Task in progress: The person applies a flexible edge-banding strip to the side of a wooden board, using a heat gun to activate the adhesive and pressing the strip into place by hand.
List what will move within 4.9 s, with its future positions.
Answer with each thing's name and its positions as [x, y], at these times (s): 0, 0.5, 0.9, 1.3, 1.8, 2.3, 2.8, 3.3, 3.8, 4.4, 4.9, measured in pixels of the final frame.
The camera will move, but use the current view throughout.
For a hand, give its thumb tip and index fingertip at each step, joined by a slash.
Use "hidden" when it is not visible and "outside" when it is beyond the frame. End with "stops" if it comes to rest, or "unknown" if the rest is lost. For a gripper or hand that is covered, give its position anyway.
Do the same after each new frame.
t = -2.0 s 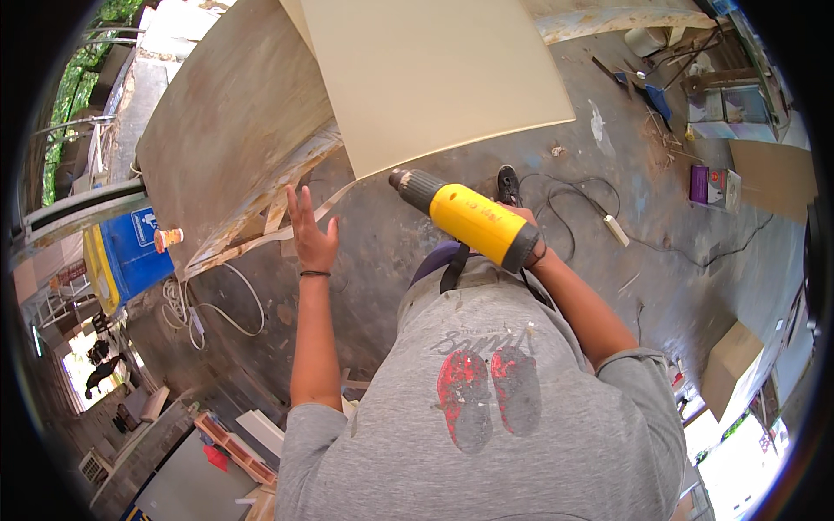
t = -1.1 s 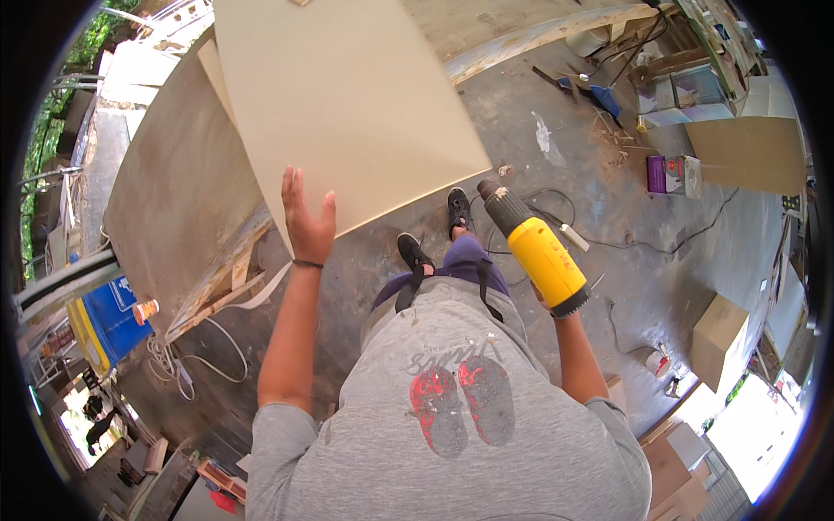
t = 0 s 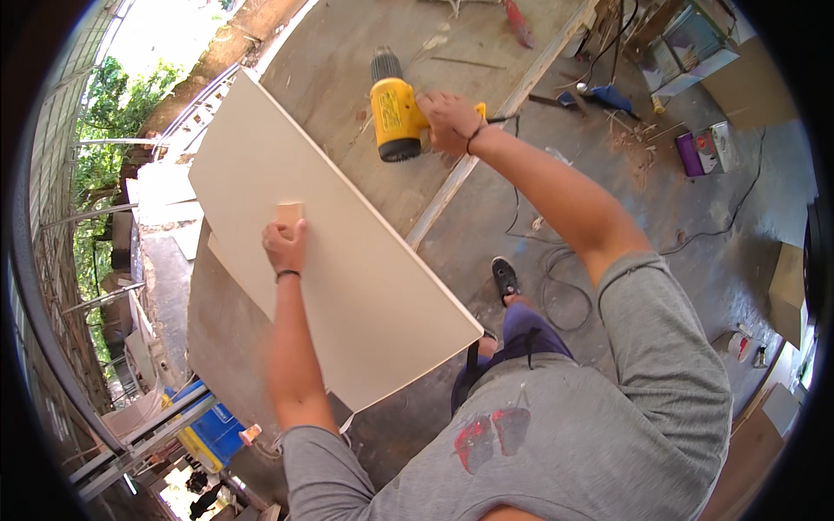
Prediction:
yellow heat gun: [399, 112] [382, 132] stops
small wooden block: [289, 215] [432, 317] [509, 330] [482, 310] [482, 312] [482, 314] [482, 317] [497, 328] [496, 327] [495, 300] [487, 311]
left hand: [302, 221]/[281, 223] [438, 319]/[445, 313] [391, 306]/[372, 278] [379, 317]/[347, 280] [381, 316]/[348, 278] [382, 302]/[344, 267] unknown
right hand: [433, 125]/[420, 104] [430, 325]/[416, 295] [517, 319]/[500, 296] [487, 304]/[481, 291] [472, 283]/[464, 271] [472, 294]/[470, 279] [489, 317]/[490, 299] [516, 318]/[510, 295] [518, 326]/[518, 299] [518, 284]/[515, 278] [514, 298]/[506, 296]

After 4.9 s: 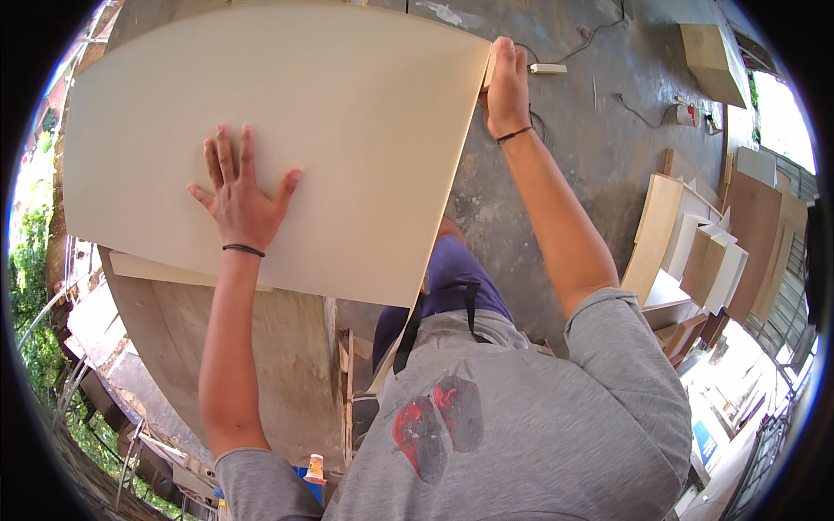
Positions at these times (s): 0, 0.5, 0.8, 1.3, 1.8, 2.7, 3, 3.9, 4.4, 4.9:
small wooden block: [489, 69] [480, 128] [471, 166] [436, 238] [456, 200] [445, 251] [441, 269] [410, 274] [466, 201] [473, 165]
left hand: [290, 168]/[248, 125] [292, 163]/[248, 121] [295, 161]/[248, 118] [290, 155]/[238, 118] [294, 275]/[281, 206] [285, 263]/[278, 201] [288, 264]/[277, 202] [290, 263]/[277, 203] [292, 280]/[273, 204] [231, 207]/[183, 217]
right hand: [508, 41]/[492, 56] [490, 98]/[479, 114] [478, 139]/[468, 151] [438, 242]/[436, 246] [461, 171]/[452, 180] [400, 327]/[400, 316] [446, 258]/[435, 250] [408, 281]/[404, 269] [473, 171]/[461, 161] [477, 127]/[459, 132]

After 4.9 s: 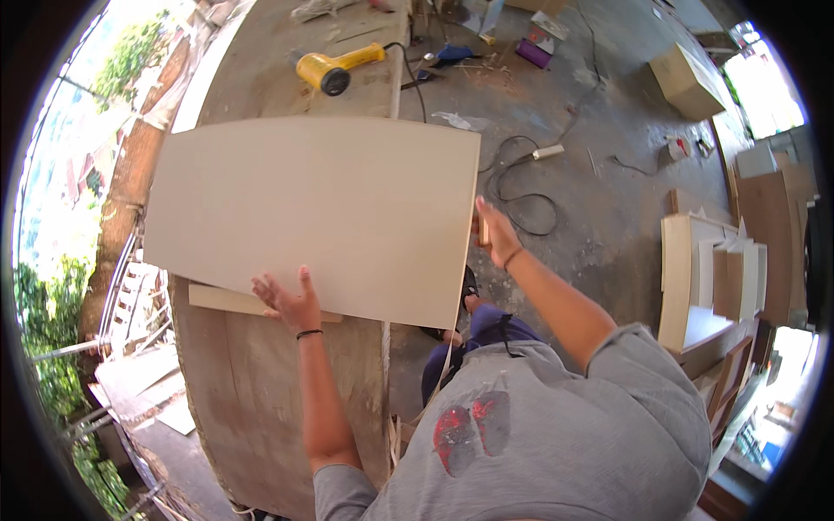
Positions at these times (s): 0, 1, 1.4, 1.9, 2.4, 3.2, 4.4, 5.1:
small wooden block: [483, 229] hidden hidden [479, 311] hidden hidden hidden hidden
large cream board: [313, 211] [313, 211] [313, 211] [313, 211] [300, 212] [298, 208] [296, 292] [326, 298]
right hand: [479, 199]/[470, 208] [461, 211]/[444, 233] [446, 303]/[436, 312] [459, 283]/[455, 283] [447, 272]/[445, 260] [448, 232]/[456, 231] [379, 117]/[378, 125] [310, 141]/[321, 134]

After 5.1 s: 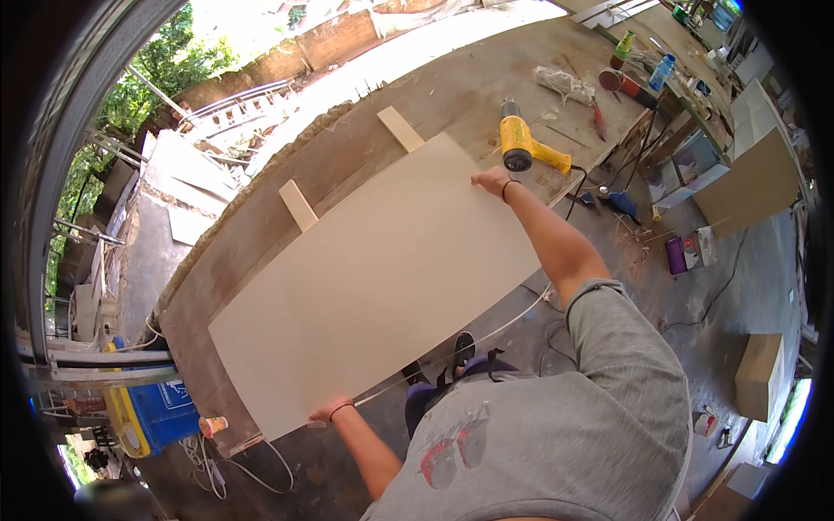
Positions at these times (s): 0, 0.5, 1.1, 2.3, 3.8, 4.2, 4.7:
large cream board: [371, 287] [367, 283] [372, 273] [394, 269] stops
cream edge-banding strip: [495, 332] [495, 332] [495, 332] [529, 320] [535, 259] stops
left hand: [305, 411]/[311, 395] [304, 407]/[312, 382] [315, 381]/[321, 369] [533, 249]/[547, 237] [543, 239]/[528, 231] stops
right hand: [470, 181]/[481, 182] [465, 177]/[477, 172] [445, 198]/[456, 178] [548, 251]/[541, 244] [524, 266]/[519, 256] [521, 264]/[515, 254] [519, 266]/[512, 257]

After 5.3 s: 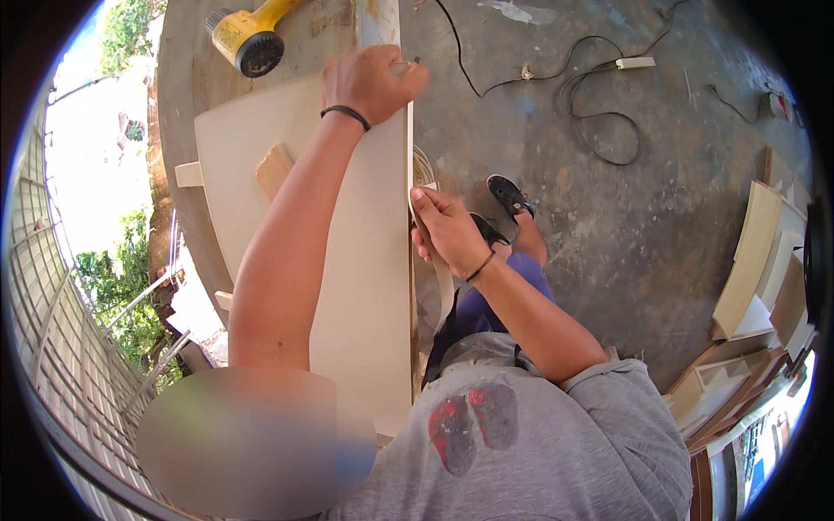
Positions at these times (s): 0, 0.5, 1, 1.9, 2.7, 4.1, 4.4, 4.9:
cream edge-banding strip: [410, 176] [414, 159] [427, 244] [440, 261] [431, 291] [425, 367] [423, 376] [420, 383]
left hand: [418, 73]/[394, 73] [419, 79]/[397, 72] [426, 76]/[402, 83] [448, 300]/[446, 297] [447, 318]/[446, 320] [434, 407]/[437, 405] [432, 410]/[435, 411] [426, 406]/[429, 406]
right hand: [415, 191]/[401, 215] [413, 172]/[396, 195] [424, 72]/[400, 94] [415, 173]/[414, 180] [414, 225]/[412, 226] [409, 298]/[414, 294] [409, 310]/[413, 300] [413, 348]/[415, 338]

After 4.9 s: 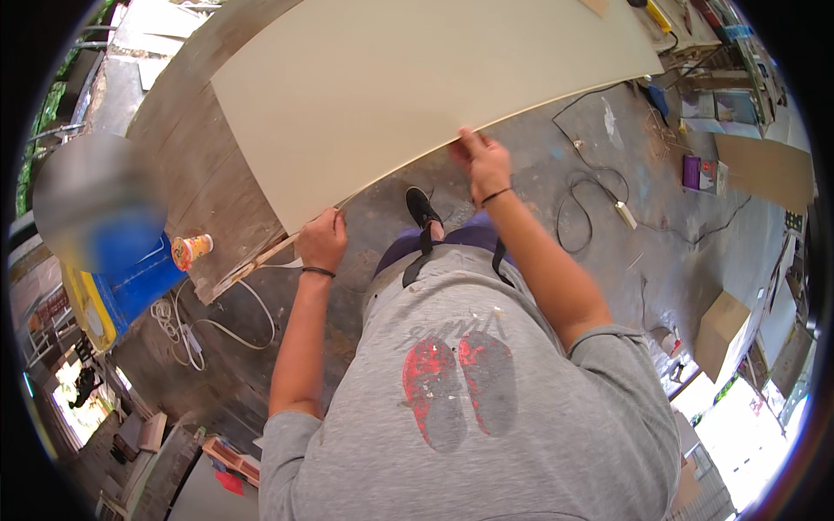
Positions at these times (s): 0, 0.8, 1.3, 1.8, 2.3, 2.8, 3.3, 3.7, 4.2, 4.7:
cream edge-banding strip: [391, 173] [349, 217] [355, 216] [325, 223] [341, 217] [345, 204] [345, 203] [333, 210] [333, 212] [320, 219]
left hand: [342, 213]/[338, 219] [289, 289]/[286, 293] [293, 283]/[292, 286] [283, 260]/[283, 263] [325, 243]/[315, 243] [314, 232]/[310, 234] [313, 229]/[310, 230] [313, 229]/[310, 230] [319, 224]/[315, 227] [318, 221]/[312, 226]
right hand: [465, 128]/[460, 130] [440, 135]/[435, 140] [448, 137]/[442, 140] [405, 163]/[402, 164] [405, 161]/[403, 162] [407, 160]/[404, 159] [402, 163]/[399, 162] [350, 193]/[349, 189] [350, 192]/[349, 194] [319, 218]/[295, 182]

